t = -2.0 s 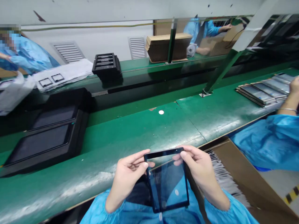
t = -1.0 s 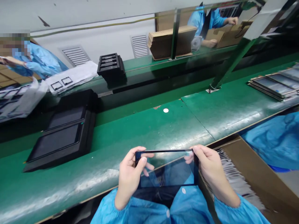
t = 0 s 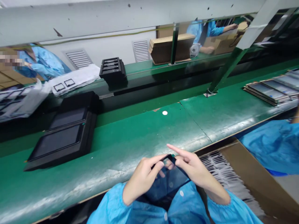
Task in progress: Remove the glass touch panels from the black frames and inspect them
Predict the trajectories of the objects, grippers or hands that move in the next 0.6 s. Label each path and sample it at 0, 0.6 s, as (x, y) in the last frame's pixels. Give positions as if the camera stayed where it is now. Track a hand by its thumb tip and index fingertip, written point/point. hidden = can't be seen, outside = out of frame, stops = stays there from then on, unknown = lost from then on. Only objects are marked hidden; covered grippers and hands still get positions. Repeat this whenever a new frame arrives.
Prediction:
left hand: (164, 163)/(170, 155) (153, 160)/(158, 153)
right hand: (172, 159)/(166, 146) (182, 147)/(176, 160)

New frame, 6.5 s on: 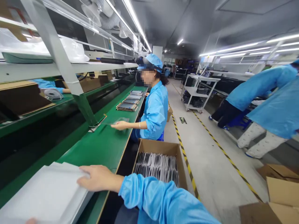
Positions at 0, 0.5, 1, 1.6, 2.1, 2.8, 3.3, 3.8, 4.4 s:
bunch of white foam sleeves: (44, 196) outside hidden hidden hidden hidden hidden hidden hidden

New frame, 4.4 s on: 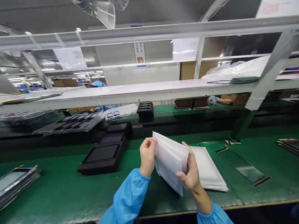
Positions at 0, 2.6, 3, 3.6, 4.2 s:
bunch of white foam sleeves: (208, 168) (208, 168) (208, 168) (199, 158) (198, 152)
stack of black frames: hidden (145, 162) (155, 157) stops
right hand: (178, 167)/(180, 145) (160, 161)/(161, 157) (170, 159)/(172, 154) (203, 153)/(205, 150) (214, 150)/(207, 144)

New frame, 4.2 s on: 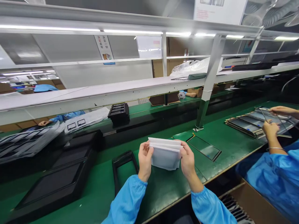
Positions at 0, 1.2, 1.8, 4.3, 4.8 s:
left hand: (152, 146)/(149, 144) (149, 137)/(149, 141) (148, 140)/(147, 139) unknown
right hand: (180, 147)/(175, 141) (174, 138)/(173, 138) (178, 137)/(176, 139) unknown

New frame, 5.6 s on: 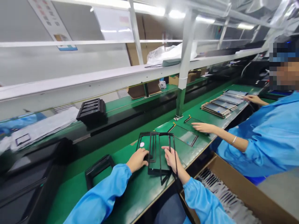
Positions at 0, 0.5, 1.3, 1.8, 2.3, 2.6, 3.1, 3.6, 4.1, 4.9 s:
stack of black frames: (100, 173) (100, 173) (100, 173) (100, 173) (100, 173) (100, 173) (102, 189) (100, 191) (82, 199) (76, 195)
stack of black frames: (160, 154) (172, 149) (150, 157) (142, 165) (133, 166) (125, 168) (126, 174) (104, 179) (90, 184) (94, 173)
left hand: (148, 163)/(150, 154) (144, 157)/(148, 155) (136, 143)/(137, 145) (140, 142)/(143, 147) (138, 150)/(141, 144) (129, 165)/(126, 152) (102, 187)/(114, 176) (104, 220)/(111, 197) outside/(97, 209) (98, 163)/(103, 163)
right hand: (163, 148)/(162, 148) (176, 146)/(177, 143) (171, 147)/(167, 147) (158, 153)/(155, 153) (148, 153)/(149, 150) (141, 153)/(139, 151) (137, 161)/(134, 165) (118, 179)/(122, 180) (129, 196)/(121, 191) (123, 198)/(119, 199)

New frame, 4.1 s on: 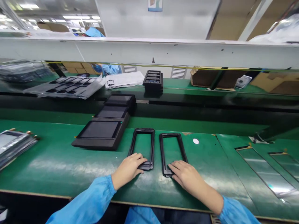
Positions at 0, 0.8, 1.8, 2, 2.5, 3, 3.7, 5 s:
stack of black frames: (173, 154) (178, 148) stops
single thin black frame: hidden (176, 147) (194, 179) (199, 186) (202, 195) (202, 194) (206, 197) (198, 183)
glass touch panel with yellow tab: (267, 173) (267, 173) (258, 192) (242, 213) (204, 209) (204, 209) (202, 205) (196, 184)
left hand: (141, 171)/(147, 162) (168, 134)/(166, 134) (183, 160)/(180, 150) (186, 166)/(185, 153) (188, 174)/(188, 160) (189, 174)/(187, 160) (190, 176)/(188, 161) (181, 160)/(176, 147)
right hand: (174, 176)/(168, 166) (173, 175)/(170, 173) outside/(294, 207) (268, 217)/(268, 195) (221, 206)/(220, 188) (221, 204)/(220, 188) (220, 205)/(221, 188) (213, 190)/(212, 170)

